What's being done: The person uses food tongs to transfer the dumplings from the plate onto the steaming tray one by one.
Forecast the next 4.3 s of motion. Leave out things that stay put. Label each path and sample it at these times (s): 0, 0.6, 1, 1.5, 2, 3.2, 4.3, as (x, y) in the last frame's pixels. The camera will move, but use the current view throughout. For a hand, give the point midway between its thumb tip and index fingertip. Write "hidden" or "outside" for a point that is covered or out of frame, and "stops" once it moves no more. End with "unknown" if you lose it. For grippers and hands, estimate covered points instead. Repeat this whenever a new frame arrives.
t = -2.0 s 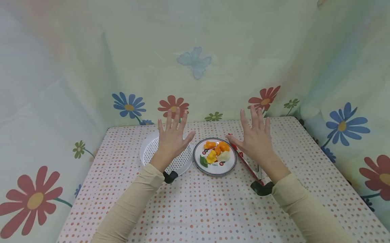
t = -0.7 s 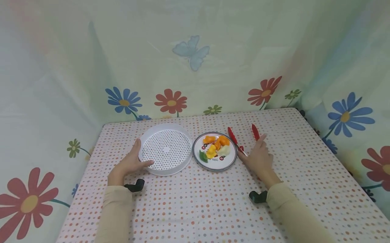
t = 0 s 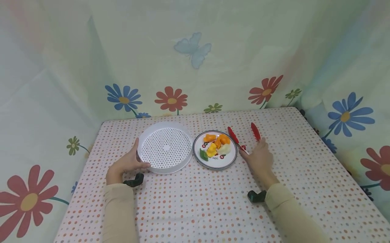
red food tongs: (247, 144) (243, 153) (230, 163) (223, 165) (220, 163) (216, 159) (205, 150)
green dumpling: (204, 155) (204, 155) (204, 155) (204, 155) (202, 152) (203, 151) (192, 140)
right hand: (262, 145) (259, 156) (245, 169) (239, 172) (237, 170) (233, 166) (223, 156)

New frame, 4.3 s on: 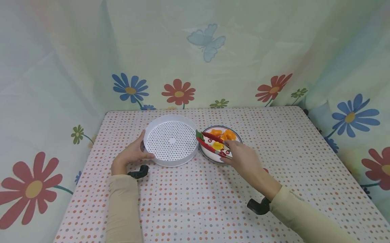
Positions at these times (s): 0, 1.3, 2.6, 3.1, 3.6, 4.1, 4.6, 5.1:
red food tongs: (216, 145) (167, 140) (169, 140) (208, 142) (238, 156) (236, 156) (231, 154) (231, 155)
green dumpling: (199, 135) (154, 134) (153, 138) stops
right hand: (231, 152) (181, 146) (184, 144) (221, 149) (253, 165) (251, 164) (246, 161) (247, 163)

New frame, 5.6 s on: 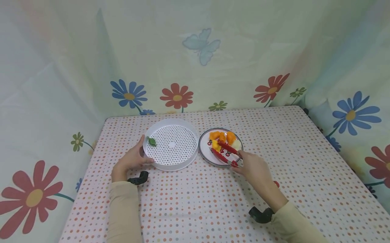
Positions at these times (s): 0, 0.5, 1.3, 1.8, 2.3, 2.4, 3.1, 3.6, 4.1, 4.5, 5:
red food tongs: (229, 155) (232, 154) (233, 153) (229, 143) (199, 139) (196, 139) (177, 137) (175, 140) (173, 141) (173, 142) (175, 139)
yellow dumpling: (216, 145) (219, 146) (215, 145) (210, 136) (180, 136) (176, 135) (161, 136) (159, 138) stops
right hand: (244, 163) (250, 160) (250, 158) (246, 148) (213, 144) (208, 144) (189, 141) (188, 143) (187, 145) (187, 145) (190, 142)

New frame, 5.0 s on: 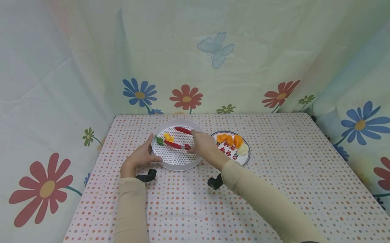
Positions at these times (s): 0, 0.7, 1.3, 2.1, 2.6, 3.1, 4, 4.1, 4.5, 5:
red food tongs: (183, 139) (236, 147) (255, 161) (244, 154) (250, 158) (250, 166) (250, 159) (248, 156) (221, 143) (196, 138)
white dumpling: (243, 150) (243, 150) (243, 150) (234, 150) (234, 153) (234, 154) (232, 146) (229, 143) (208, 134) (185, 132)
right hand: (198, 143) (254, 154) (271, 169) (260, 160) (265, 166) (264, 175) (264, 166) (261, 162) (235, 148) (208, 141)

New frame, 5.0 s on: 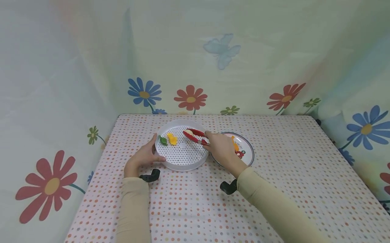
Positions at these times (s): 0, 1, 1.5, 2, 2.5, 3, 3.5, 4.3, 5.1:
red food tongs: (200, 138) (191, 137) (193, 137) (235, 152) (253, 161) (247, 159) (242, 160) (243, 161) (237, 152)
white dumpling: (189, 132) (180, 133) stops
orange dumpling: (237, 149) (237, 149) (237, 149) (237, 149) (237, 149) (237, 149) (237, 149) (234, 149) (224, 140)
right hand: (213, 142) (204, 142) (207, 142) (249, 158) (270, 168) (263, 166) (258, 168) (260, 168) (254, 159)

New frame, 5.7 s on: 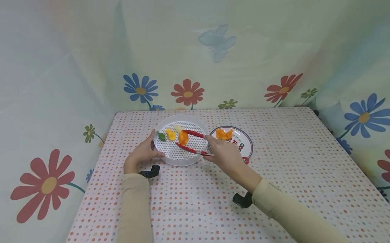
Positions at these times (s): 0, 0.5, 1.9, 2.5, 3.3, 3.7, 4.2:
red food tongs: (199, 144) (182, 146) (184, 144) (217, 138) (247, 144) stops
orange dumpling: (183, 138) (166, 145) stops
right hand: (213, 148) (194, 149) (197, 144) (235, 142) (265, 147) stops

